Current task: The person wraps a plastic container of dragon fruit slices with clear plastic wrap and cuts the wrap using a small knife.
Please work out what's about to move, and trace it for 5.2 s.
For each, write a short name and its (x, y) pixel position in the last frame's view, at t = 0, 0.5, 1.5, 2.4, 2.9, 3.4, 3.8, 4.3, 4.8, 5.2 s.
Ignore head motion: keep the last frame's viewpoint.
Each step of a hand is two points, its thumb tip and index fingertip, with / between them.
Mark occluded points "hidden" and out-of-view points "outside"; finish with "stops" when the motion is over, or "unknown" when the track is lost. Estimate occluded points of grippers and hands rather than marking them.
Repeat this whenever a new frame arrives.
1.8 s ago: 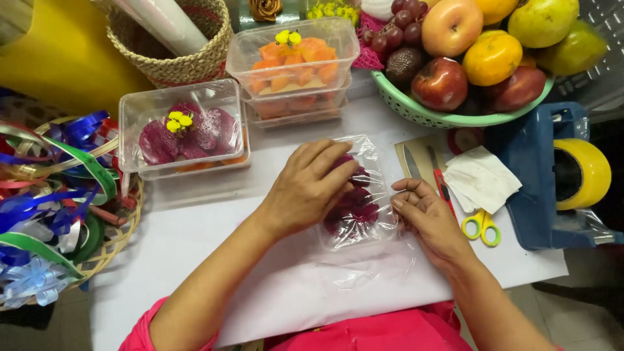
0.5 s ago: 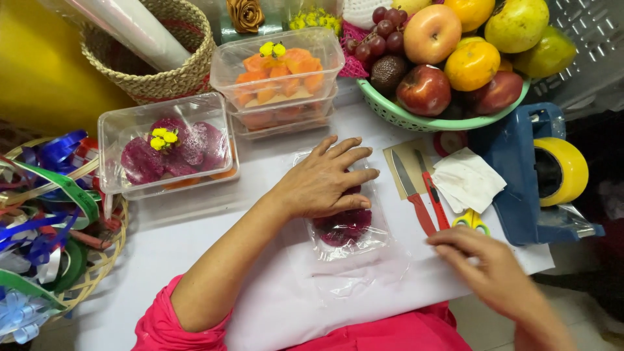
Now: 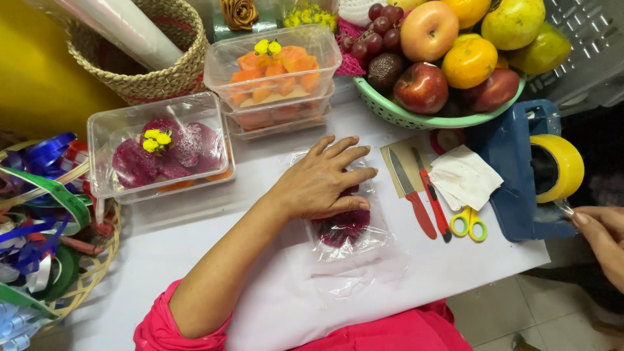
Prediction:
blue tape dispenser with yellow tape roll: (527, 173) (527, 173) (527, 173) (527, 173) (527, 173) (527, 173) (527, 173) (529, 173) (528, 166) (525, 159)
strip of clear adhesive tape: (565, 209) (577, 207) (576, 219) (572, 217) (573, 216) (575, 216) (574, 216) (575, 218) hidden hidden
right hand: (581, 214)/(575, 211) (592, 213)/(592, 223) (593, 237)/(587, 240) (581, 237)/(577, 238) (579, 237)/(576, 240) (582, 232)/(581, 240) (574, 235)/(584, 236) (530, 234)/(586, 239) (524, 218)/(575, 239) (517, 210)/(567, 230)

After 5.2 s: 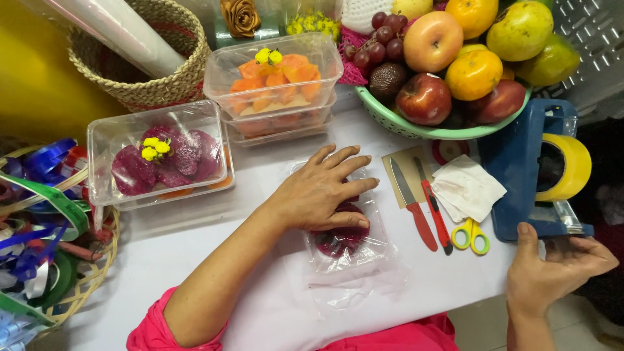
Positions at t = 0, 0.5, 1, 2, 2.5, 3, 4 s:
blue tape dispenser with yellow tape roll: (532, 172) (534, 182) (534, 187) stops
strip of clear adhesive tape: hidden hidden hidden (557, 223) (408, 193) (396, 184) (379, 186)
right hand: (522, 223)/(575, 246) (532, 246)/(585, 252) (612, 256)/(600, 268) (556, 243)/(573, 232) (424, 188)/(422, 183) (396, 197)/(391, 166) (381, 196)/(374, 176)

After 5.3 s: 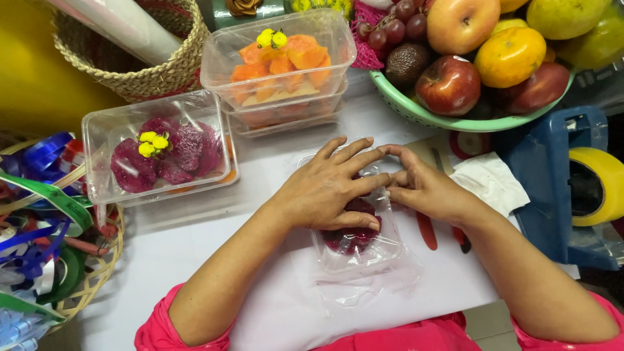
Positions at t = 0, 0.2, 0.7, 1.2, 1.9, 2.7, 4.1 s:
left hand: (382, 232)/(391, 178) (381, 232)/(391, 180) (381, 233)/(391, 180) (378, 233)/(387, 179) (380, 232)/(388, 178) (380, 231)/(387, 179) (377, 216)/(400, 167)
right hand: (385, 193)/(373, 150) (388, 192)/(378, 148) (387, 194)/(379, 154) (401, 194)/(396, 182) (398, 217)/(385, 190) (402, 222)/(389, 203) (431, 238)/(413, 193)

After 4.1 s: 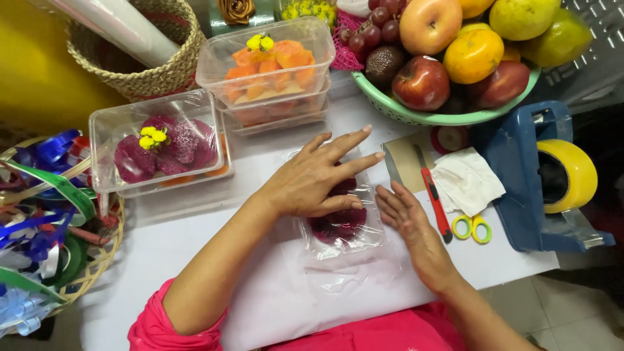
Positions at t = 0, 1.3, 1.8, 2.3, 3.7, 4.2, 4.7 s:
plastic-wrapped clear container of dragon fruit slices: (334, 201) (329, 211) (328, 209) (328, 209) (325, 225) (330, 201) (327, 195)
left hand: (360, 203)/(380, 157) (297, 252)/(283, 213) (296, 233)/(281, 196) (285, 220)/(283, 187) (261, 235)/(268, 213) (276, 215)/(279, 197) (252, 207)/(262, 191)
right hand: (408, 221)/(394, 183) (366, 260)/(378, 206) (387, 211)/(402, 163) (370, 207)/(381, 141) (369, 241)/(380, 179) (370, 210)/(378, 155) (412, 180)/(416, 141)

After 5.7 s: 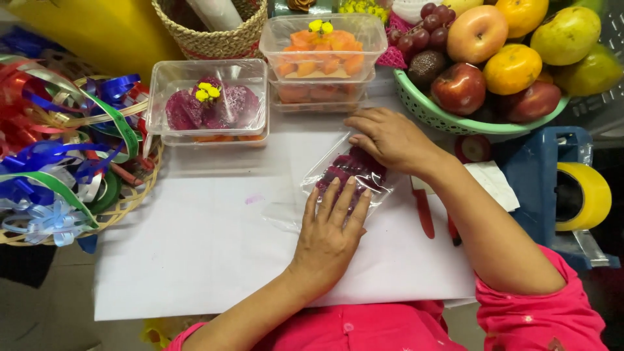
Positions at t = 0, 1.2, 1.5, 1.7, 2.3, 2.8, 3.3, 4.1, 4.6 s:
plastic-wrapped clear container of dragon fruit slices: (351, 175) (347, 197) (343, 192) (343, 188) (340, 182) stops
left hand: (361, 222)/(368, 193) (330, 229)/(302, 189) (324, 225)/(292, 185) (324, 210)/(299, 173) (311, 169)/(292, 136) (310, 173)/(294, 135) (309, 173)/(291, 137) (320, 168)/(303, 135) (315, 167)/(295, 136)
right hand: (351, 140)/(345, 122) (382, 177)/(375, 163) (382, 171)/(379, 157) (382, 165)/(383, 151) (380, 162)/(378, 145) (377, 161)/(378, 143) (379, 162)/(379, 144) (376, 165)/(375, 146) (375, 166)/(376, 144)

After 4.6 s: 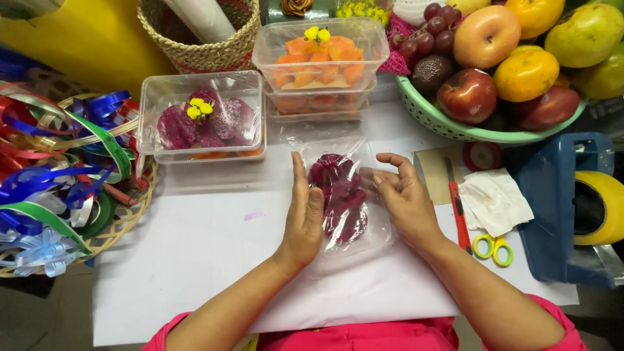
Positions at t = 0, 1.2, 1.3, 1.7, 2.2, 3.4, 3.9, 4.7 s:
left hand: (314, 190)/(293, 154) (377, 185)/(382, 166) (377, 184)/(379, 168) (374, 182)/(371, 173) (371, 178)/(369, 173) (373, 178)/(367, 172) (368, 182)/(365, 177) (369, 184)/(368, 176)
right hand: (377, 181)/(378, 158) (376, 186)/(379, 161) (377, 187)/(379, 161) (385, 197)/(384, 173) (389, 237)/(391, 209) (368, 226)/(383, 188) (607, 257)/(612, 250) unknown

